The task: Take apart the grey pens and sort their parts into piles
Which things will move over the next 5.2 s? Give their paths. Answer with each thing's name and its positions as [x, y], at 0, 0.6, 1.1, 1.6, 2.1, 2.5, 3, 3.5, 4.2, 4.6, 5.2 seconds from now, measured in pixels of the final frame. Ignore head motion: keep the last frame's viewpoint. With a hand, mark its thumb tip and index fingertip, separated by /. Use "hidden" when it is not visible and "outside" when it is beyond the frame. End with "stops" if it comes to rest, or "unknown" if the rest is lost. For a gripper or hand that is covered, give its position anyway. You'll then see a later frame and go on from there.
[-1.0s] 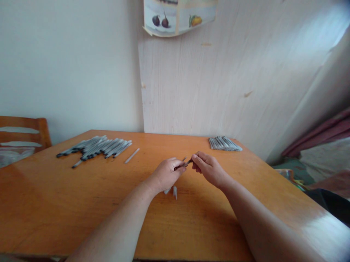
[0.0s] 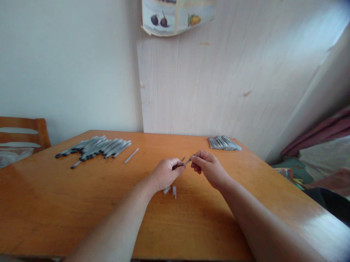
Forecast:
grey pen with black end: [185, 164] [185, 163] [185, 164] [184, 165] [171, 157] [168, 156] [166, 155] [165, 154] [167, 154] [169, 155] [170, 155]
translucent pen cap: [174, 191] [174, 191] [174, 191] [174, 191] [174, 191] [175, 193] [176, 192] [177, 188] [179, 172] [179, 170] [182, 166]
left hand: [185, 168]/[185, 172] [184, 164]/[187, 170] [184, 168]/[183, 171] [184, 169]/[184, 171] [176, 156]/[175, 158] [172, 152]/[171, 154] [172, 152]/[170, 153] [169, 150]/[168, 151] [170, 150]/[167, 152] [173, 151]/[170, 153] [174, 152]/[171, 154]
right hand: [192, 157]/[194, 163] [193, 156]/[195, 161] [192, 157]/[194, 162] [191, 157]/[194, 163] [180, 178]/[181, 180] [175, 192]/[174, 188] [178, 194]/[178, 188] [181, 191]/[181, 187] [178, 173]/[178, 177] [178, 171]/[178, 176] [181, 168]/[182, 173]

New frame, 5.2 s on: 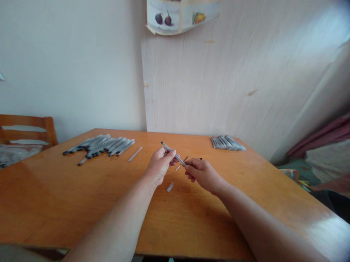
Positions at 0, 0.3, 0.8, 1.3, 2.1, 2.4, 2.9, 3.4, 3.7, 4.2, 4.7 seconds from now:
grey pen with black end: [174, 154] [174, 154] [175, 155] [174, 155] [175, 154] [187, 148] [209, 145] [225, 142] [233, 141] stops
translucent pen cap: [185, 165] [186, 165] [187, 165] [188, 164] [189, 161] [200, 155] hidden hidden hidden hidden hidden
left hand: [178, 151]/[174, 153] [177, 151]/[174, 153] [178, 151]/[175, 153] [175, 150]/[172, 152] [173, 149]/[173, 154] [172, 152]/[170, 154] [171, 154]/[170, 156] stops
right hand: [185, 167]/[186, 173] [185, 166]/[185, 171] [187, 166]/[185, 170] [186, 165]/[186, 165] [191, 163]/[191, 166] [200, 156]/[199, 159] unknown

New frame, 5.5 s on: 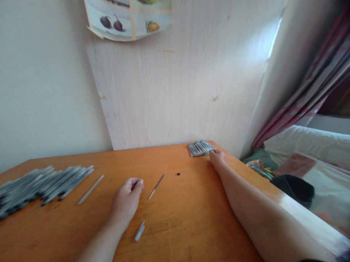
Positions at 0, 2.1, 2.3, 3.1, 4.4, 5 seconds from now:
grey pen barrel: [91, 190] [91, 190] [91, 190] [85, 192] [107, 173] [114, 168]
left hand: [143, 181]/[142, 183] [142, 181]/[143, 182] [136, 179]/[137, 180] [103, 193]/[97, 187] [104, 177]/[101, 178] [104, 175]/[101, 176]
right hand: [212, 152]/[210, 156] [212, 159]/[212, 160] [208, 162]/[207, 161] [164, 187]/[156, 185] [161, 190]/[159, 183] [162, 180]/[163, 177]

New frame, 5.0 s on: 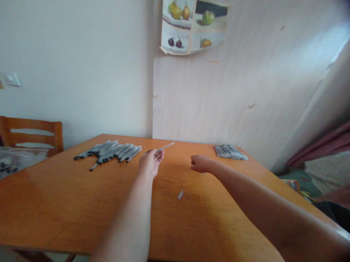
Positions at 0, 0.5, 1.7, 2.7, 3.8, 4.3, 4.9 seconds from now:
grey pen barrel: [163, 148] [179, 162] [184, 179] [183, 178] [181, 175] [184, 175] [185, 175]
thin ink refill: [190, 164] [194, 160] [206, 156] hidden hidden hidden hidden
small black end plug: hidden hidden hidden hidden [207, 167] [199, 165] [196, 167]
left hand: [157, 150]/[156, 151] [175, 155]/[172, 154] [193, 169]/[194, 168] [193, 167]/[193, 168] [190, 166]/[191, 167] [192, 168]/[193, 169] [194, 170]/[194, 172]
right hand: [193, 167]/[193, 165] [195, 163]/[195, 167] [207, 156]/[209, 158] [201, 163]/[196, 159] [209, 168]/[207, 168] [201, 167]/[199, 166] [201, 170]/[197, 169]

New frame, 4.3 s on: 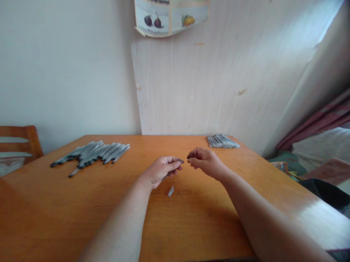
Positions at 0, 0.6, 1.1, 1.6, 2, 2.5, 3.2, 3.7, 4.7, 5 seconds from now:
grey pen barrel: [172, 172] [173, 172] [174, 171] [174, 172] [174, 172] [175, 172] [175, 171] [176, 172] [179, 170] [181, 168]
small black end plug: [188, 159] [185, 162] [184, 162] [184, 163] [184, 164] [185, 166] [185, 163] [185, 165] hidden hidden
left hand: [181, 163]/[183, 163] [183, 165]/[183, 166] [183, 165]/[184, 166] [183, 165]/[183, 167] [182, 167]/[184, 168] [184, 168]/[184, 170] [183, 165]/[184, 168] [185, 167]/[186, 171] stops
right hand: [190, 161]/[189, 160] [190, 165]/[186, 164] [188, 165]/[185, 165] [188, 165]/[184, 163] [188, 165]/[184, 165] [188, 166]/[186, 167] [187, 160]/[187, 164] [185, 161]/[190, 169] [187, 158]/[192, 166] [188, 155]/[192, 164]

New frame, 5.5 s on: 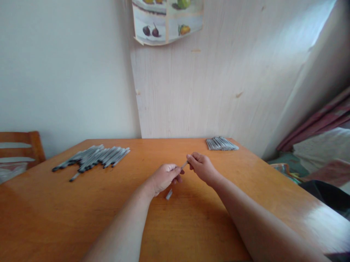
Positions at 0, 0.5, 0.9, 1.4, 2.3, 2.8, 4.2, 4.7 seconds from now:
grey pen barrel: [181, 169] [180, 169] [179, 170] [179, 168] [179, 170] [179, 170] [162, 158] [160, 156]
small black end plug: hidden [188, 158] [186, 157] [186, 157] [186, 157] [187, 156] [161, 144] [158, 143]
left hand: [183, 168]/[184, 174] [183, 168]/[182, 173] [183, 167]/[184, 172] [183, 168]/[181, 171] [184, 171]/[181, 174] [182, 168]/[184, 172] [166, 155]/[165, 159] [164, 154]/[163, 157]
right hand: [188, 156]/[191, 165] [190, 153]/[188, 161] [189, 156]/[187, 159] [188, 155]/[188, 161] [187, 156]/[188, 161] [189, 155]/[188, 159] [173, 199]/[170, 201] [174, 183]/[169, 179]

